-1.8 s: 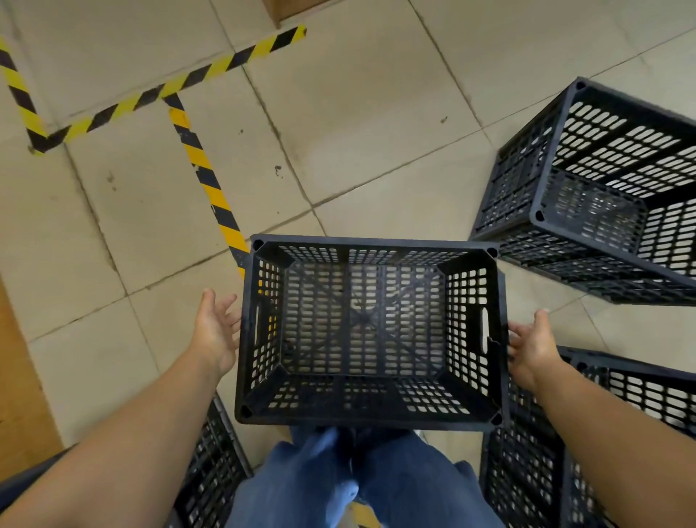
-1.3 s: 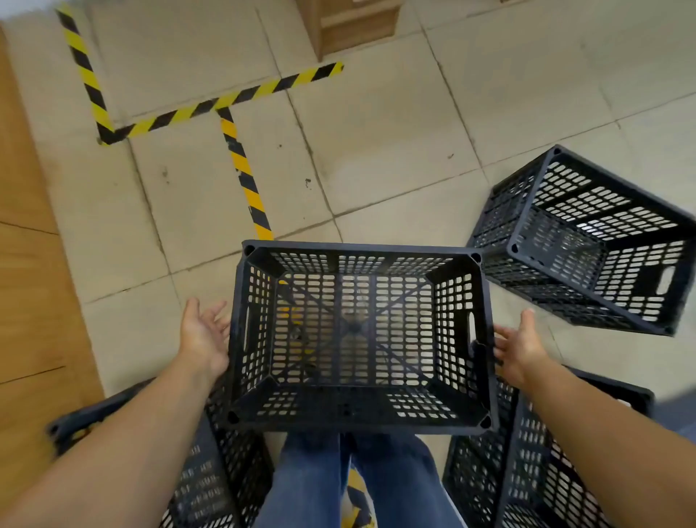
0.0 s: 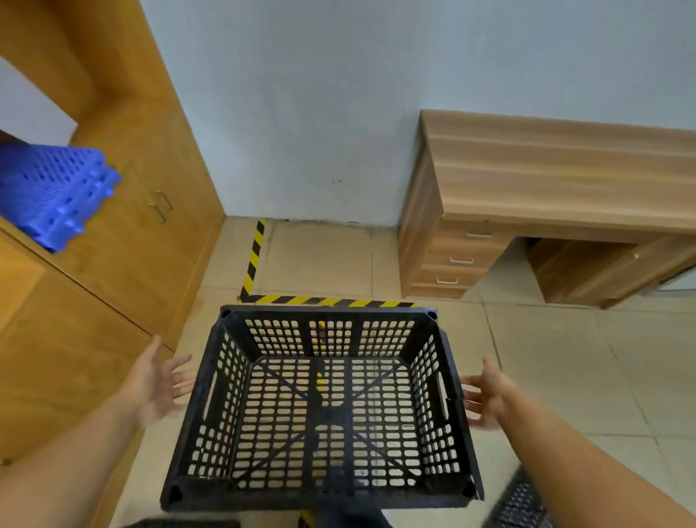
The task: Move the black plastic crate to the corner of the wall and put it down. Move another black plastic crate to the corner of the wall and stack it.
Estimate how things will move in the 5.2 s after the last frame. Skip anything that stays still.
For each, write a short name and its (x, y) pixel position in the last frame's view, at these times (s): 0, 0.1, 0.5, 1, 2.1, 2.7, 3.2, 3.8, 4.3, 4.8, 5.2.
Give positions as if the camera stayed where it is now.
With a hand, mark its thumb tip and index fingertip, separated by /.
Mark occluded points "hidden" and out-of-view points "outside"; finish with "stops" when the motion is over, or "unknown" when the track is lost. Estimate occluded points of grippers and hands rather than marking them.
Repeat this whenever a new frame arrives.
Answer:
black plastic crate: (329, 407) (331, 381) (331, 303) (298, 231) (308, 179) (301, 201) (296, 206) (297, 204) (299, 206) stops
left hand: (161, 332)/(198, 353) (169, 313)/(204, 334) (185, 260)/(217, 282) (182, 187)/(210, 214) (233, 152)/(247, 171) (241, 180)/(253, 194) (243, 187)/(255, 195) (244, 188)/(256, 196) (249, 186)/(256, 197) (287, 160)/(289, 163) (312, 115)/(314, 116)
right hand: (485, 357)/(452, 384) (480, 329)/(450, 357) (449, 251)/(429, 281) (410, 192)/(389, 222) (380, 165)/(370, 188) (364, 191)/(353, 207) (354, 199)/(345, 212) (355, 198)/(343, 209) (354, 202)/(347, 213) (351, 173)/(347, 178) (368, 127)/(365, 134)

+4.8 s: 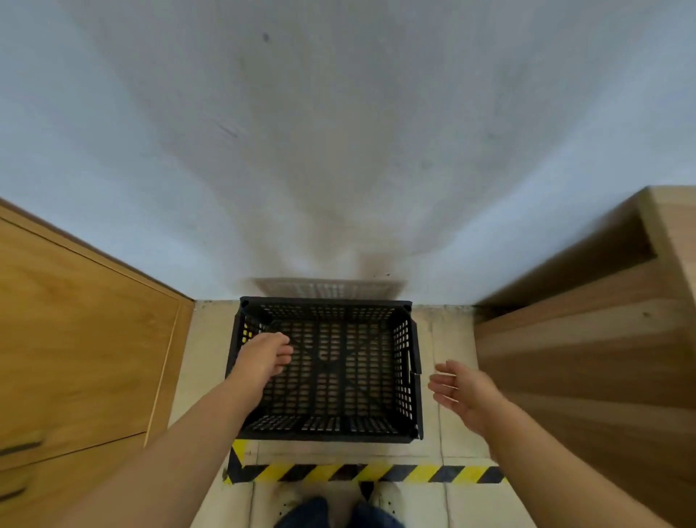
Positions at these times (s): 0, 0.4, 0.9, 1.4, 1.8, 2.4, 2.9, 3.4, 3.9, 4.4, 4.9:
left hand: (284, 337)/(290, 342) (360, 339)/(368, 346) (459, 506)/(457, 495) outside unknown
right hand: (445, 365)/(433, 369) (578, 398)/(552, 395) outside unknown

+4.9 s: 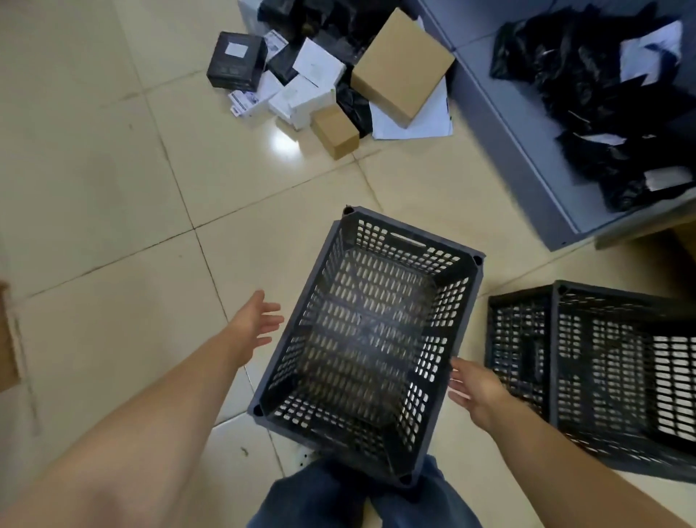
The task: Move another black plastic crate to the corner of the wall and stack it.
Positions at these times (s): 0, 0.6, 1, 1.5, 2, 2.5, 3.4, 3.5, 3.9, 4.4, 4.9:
black plastic crate: (368, 341) (366, 343) (349, 357) (272, 383) (90, 523) outside hidden hidden hidden hidden hidden
left hand: (260, 291)/(283, 309) (265, 266)/(299, 286) (199, 263)/(251, 289) outside unknown
right hand: (450, 361)/(444, 364) (483, 329)/(449, 339) (504, 315)/(456, 332) (520, 230)/(425, 300) outside/(68, 368) unknown

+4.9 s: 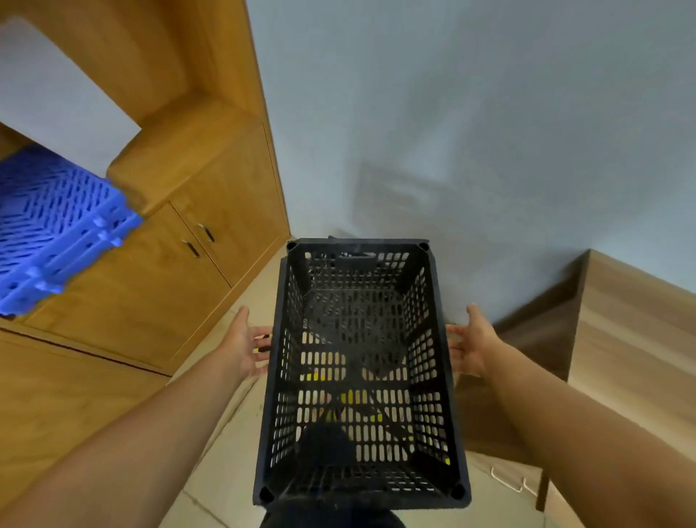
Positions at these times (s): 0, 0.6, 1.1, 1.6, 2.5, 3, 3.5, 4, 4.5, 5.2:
black plastic crate: (359, 370) (355, 296) (365, 267) (371, 263) (372, 251) (363, 251) (365, 241) (361, 241) (360, 245) (359, 256)
left hand: (249, 306)/(280, 332) (263, 269)/(290, 285) (287, 276)/(312, 284) (306, 280)/(329, 294) (298, 203)/(311, 223) (309, 198)/(314, 215) (302, 191)/(311, 205) (298, 195)/(303, 214) (296, 199)/(301, 216) (301, 256)/(295, 239)
right hand: (465, 304)/(437, 330) (434, 240)/(420, 266) (415, 208)/(402, 229) (406, 202)/(395, 220) (456, 238)/(440, 253) (451, 279)/(436, 291) (459, 256)/(444, 278) (449, 252)/(432, 273) (448, 256)/(429, 276) (412, 301)/(433, 296)

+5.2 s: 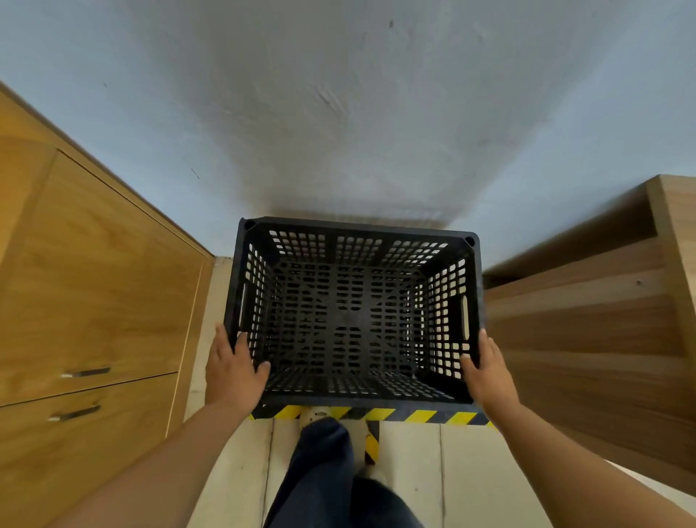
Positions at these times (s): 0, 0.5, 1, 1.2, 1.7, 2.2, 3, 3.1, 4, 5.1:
black plastic crate: (353, 314) (357, 319) (359, 324) (357, 331) (358, 339) (356, 338) (355, 328) (353, 326) (358, 313) (360, 315)
left hand: (266, 359)/(240, 330) (274, 370)/(249, 342) (277, 378)/(252, 343) (273, 383)/(253, 348) (273, 384)/(249, 356) (234, 384)/(238, 348) (263, 369)/(247, 343) (261, 370)/(247, 341) (282, 247)/(273, 207) (396, 258)/(397, 224)
right hand: (462, 354)/(481, 327) (476, 382)/(486, 331) (483, 384)/(486, 338) (481, 390)/(486, 341) (482, 390)/(484, 343) (481, 391)/(481, 345) (443, 376)/(476, 351) (443, 376)/(476, 352) (440, 270)/(469, 243) (426, 275)/(453, 241)

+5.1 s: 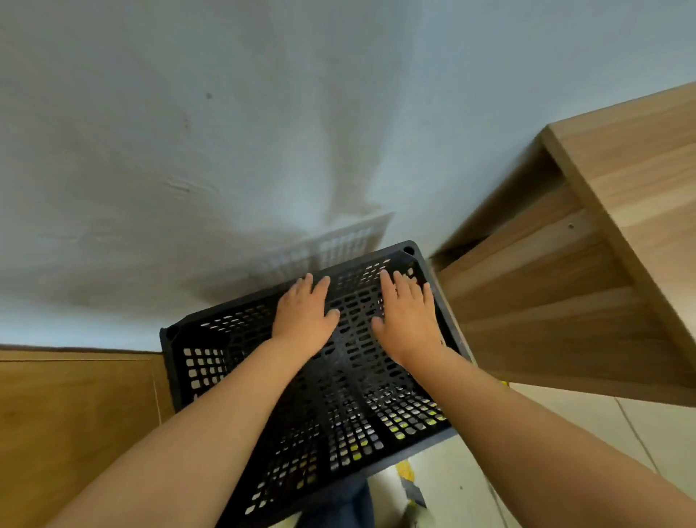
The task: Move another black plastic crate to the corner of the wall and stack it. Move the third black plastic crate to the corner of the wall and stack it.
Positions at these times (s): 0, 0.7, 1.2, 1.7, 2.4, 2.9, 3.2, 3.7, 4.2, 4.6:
left hand: (337, 306)/(325, 269) outside/(669, 472) outside unknown
right hand: (374, 312)/(385, 266) outside outside unknown

